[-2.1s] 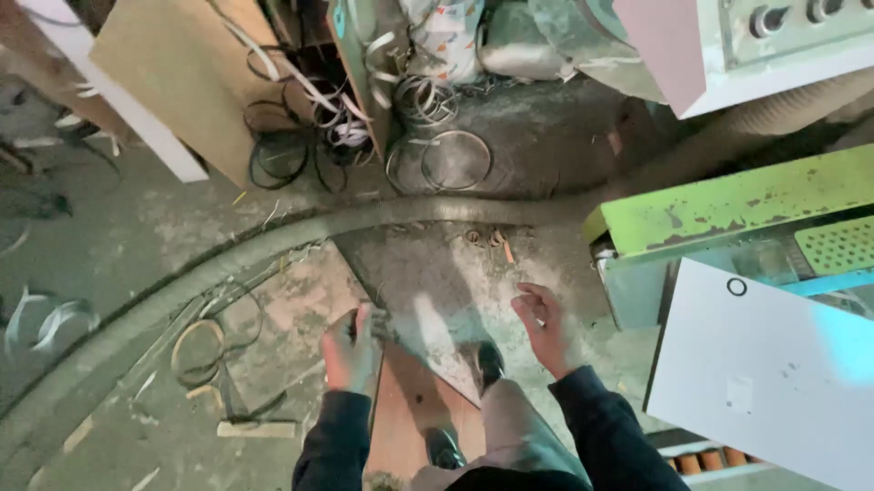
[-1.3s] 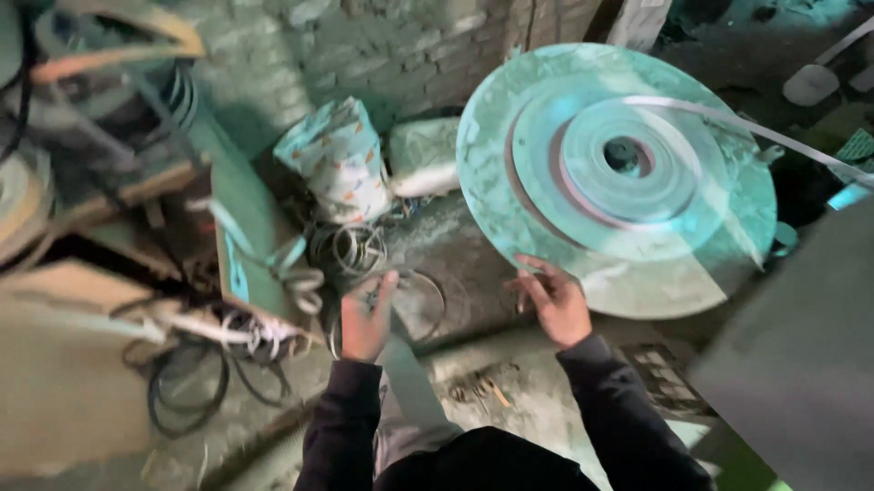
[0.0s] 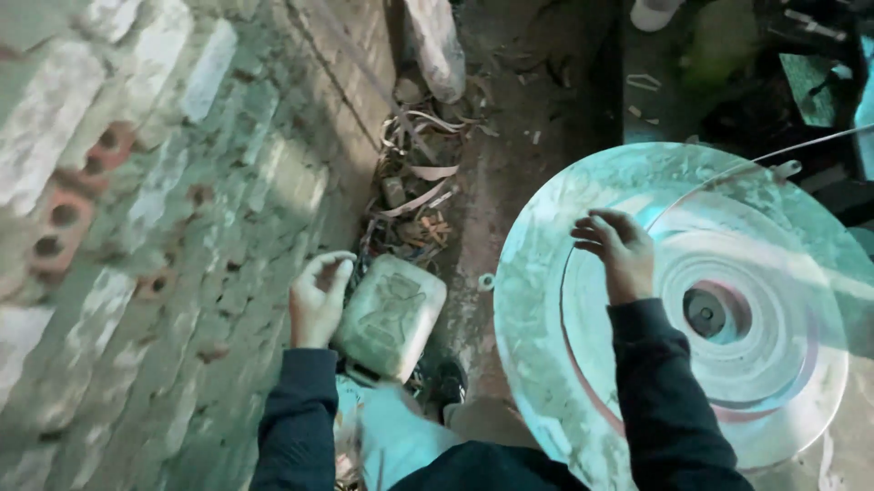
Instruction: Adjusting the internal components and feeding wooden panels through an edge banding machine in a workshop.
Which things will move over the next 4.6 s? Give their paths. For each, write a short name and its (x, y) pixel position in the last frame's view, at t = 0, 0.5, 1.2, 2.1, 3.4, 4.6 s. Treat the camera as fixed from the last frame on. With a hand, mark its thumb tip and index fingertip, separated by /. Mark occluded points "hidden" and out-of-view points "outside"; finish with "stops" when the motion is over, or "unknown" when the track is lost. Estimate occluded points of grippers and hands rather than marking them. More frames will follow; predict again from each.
left hand: (347, 263)/(349, 258) (405, 130)/(411, 127) (468, 4)/(474, 6) outside (830, 49)/(865, 56) outside
right hand: (594, 219)/(593, 212) (591, 144)/(590, 144) (596, 26)/(599, 24) (740, 65)/(738, 71) (823, 82)/(824, 99) (832, 38)/(823, 47)

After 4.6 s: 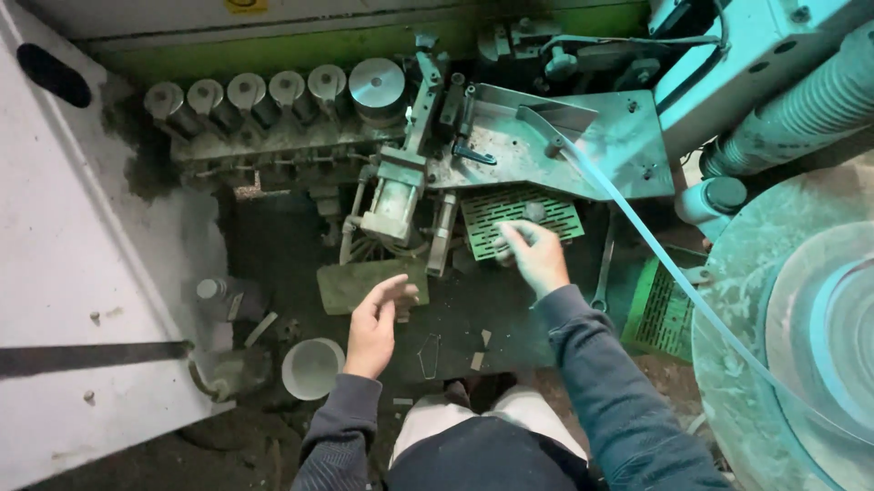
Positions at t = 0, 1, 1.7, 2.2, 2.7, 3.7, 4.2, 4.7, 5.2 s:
white edge banding strip: (642, 232) (577, 158) (582, 152) (588, 141) (591, 138) (594, 137) (621, 137) (633, 141) (589, 142)
left hand: (389, 299)/(407, 277) (462, 276)/(471, 261) (491, 268)/(498, 254) (487, 173)/(489, 171) (508, 162)/(523, 167) (518, 162)/(533, 166) (516, 164)/(534, 169) (512, 165)/(532, 168) (490, 176)/(498, 175)
right hand: (503, 227)/(498, 227) (589, 159)/(590, 158) (583, 147)/(585, 142) (586, 144)/(588, 140) (588, 143)/(583, 135) (585, 136)/(583, 132) (609, 140)/(611, 136) (622, 145)/(624, 140) (582, 142)/(584, 133)

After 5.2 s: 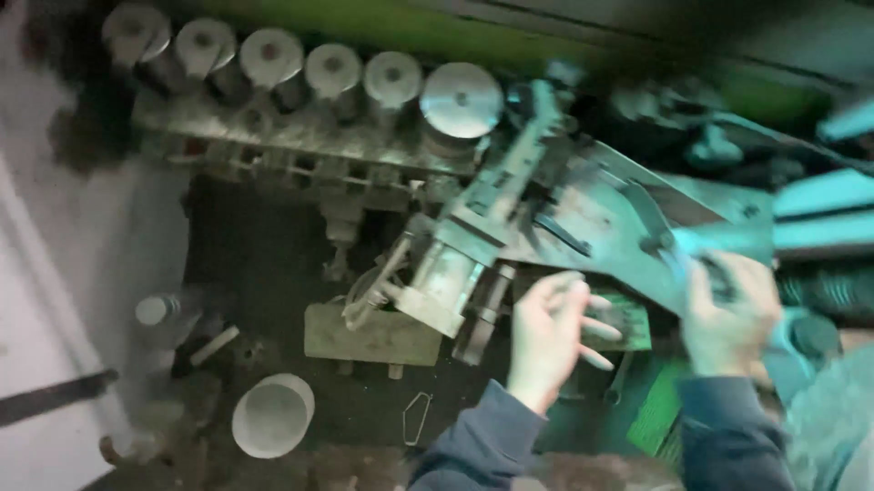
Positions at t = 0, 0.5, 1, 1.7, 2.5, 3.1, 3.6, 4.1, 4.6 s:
white edge banding strip: (686, 248) (755, 380) outside outside outside outside hidden hidden hidden
left hand: (583, 287)/(585, 280) (710, 409)/(707, 396) outside outside outside outside outside outside outside
right hand: (696, 263)/(704, 254) (840, 478)/(856, 466) outside outside outside outside outside outside outside

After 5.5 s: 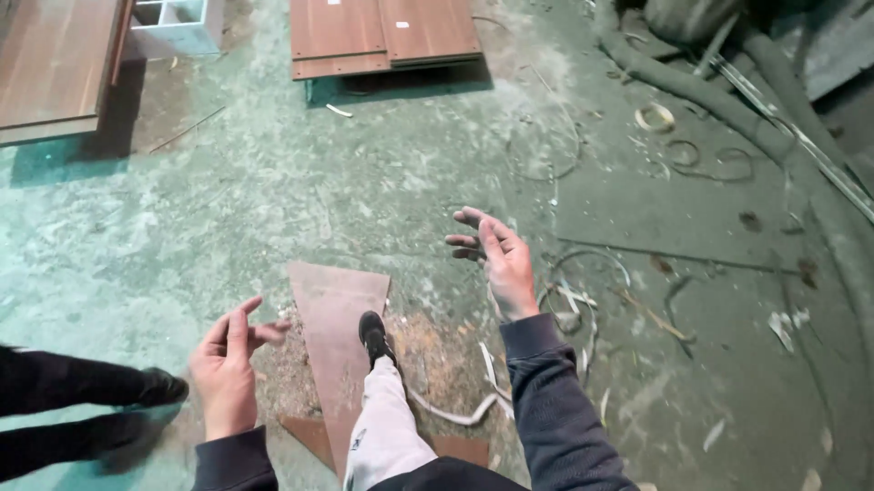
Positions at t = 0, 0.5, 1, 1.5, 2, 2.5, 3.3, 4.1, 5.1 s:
left hand: (240, 312)/(258, 298) (192, 75)/(192, 37) (62, 201)/(51, 195) outside outside outside outside outside outside
right hand: (483, 221)/(462, 213) (323, 21)/(312, 25) outside/(42, 19) outside outside outside outside outside outside

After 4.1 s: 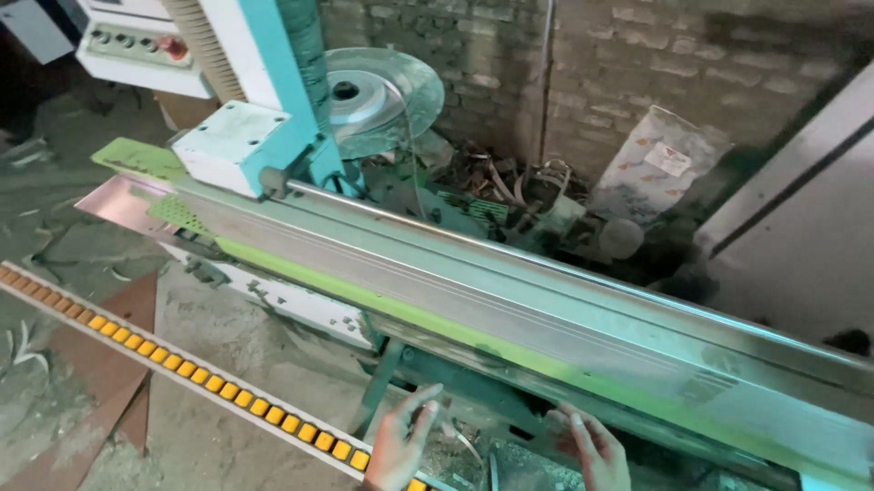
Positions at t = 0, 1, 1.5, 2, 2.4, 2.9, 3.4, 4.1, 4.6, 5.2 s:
left hand: (432, 403)/(441, 384) (21, 340)/(60, 335) outside outside outside (43, 97)/(57, 85) (153, 23)/(163, 28) (309, 25)/(316, 30) (355, 72)/(368, 78) (373, 97)/(380, 99)
right hand: (575, 412)/(561, 404) (171, 317)/(164, 306) (85, 235)/(83, 234) (33, 225)/(37, 224) (77, 201)/(82, 201) (133, 118)/(136, 121) (183, 81)/(191, 85) (305, 63)/(309, 66) (304, 123)/(299, 135) (311, 130)/(299, 149)

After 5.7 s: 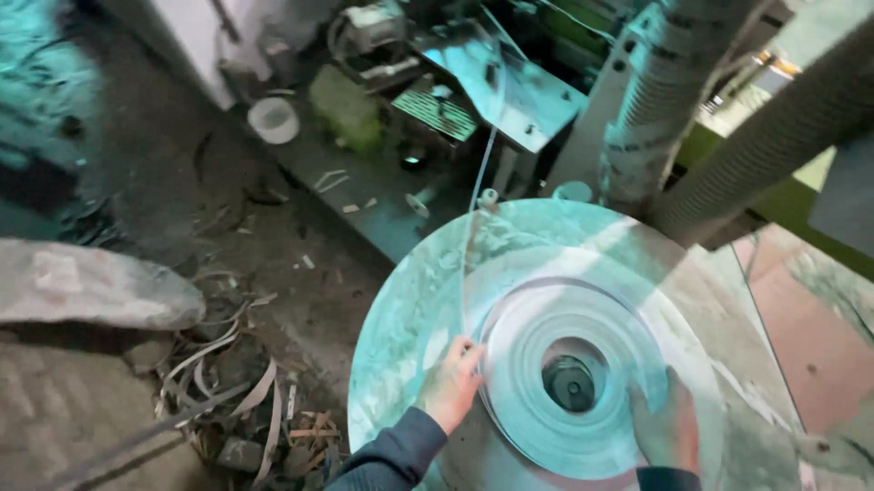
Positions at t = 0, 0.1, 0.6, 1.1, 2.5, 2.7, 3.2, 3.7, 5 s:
roll of white edge banding: (574, 375) (573, 377) (567, 374) (557, 356) (551, 292) (551, 292) hidden hidden hidden
white edge banding strip: (478, 191) (475, 185) (479, 165) (486, 164) (492, 135) (490, 130) (483, 82) (493, 79) (503, 78)
left hand: (475, 378)/(484, 352) (472, 366)/(482, 347) (462, 287)/(455, 267) (476, 230)/(478, 227) (495, 227)/(484, 228) (448, 208)/(444, 211) (331, 96)/(332, 102) (326, 35)/(331, 42) (319, 43)/(330, 59)
right hand: (632, 386)/(673, 370) (637, 388)/(672, 372) (629, 364)/(658, 348) (464, 300)/(475, 290) (480, 295)/(490, 288) (484, 263)/(499, 261) (477, 131)/(488, 125) (507, 123)/(523, 118) (544, 138)/(548, 141)

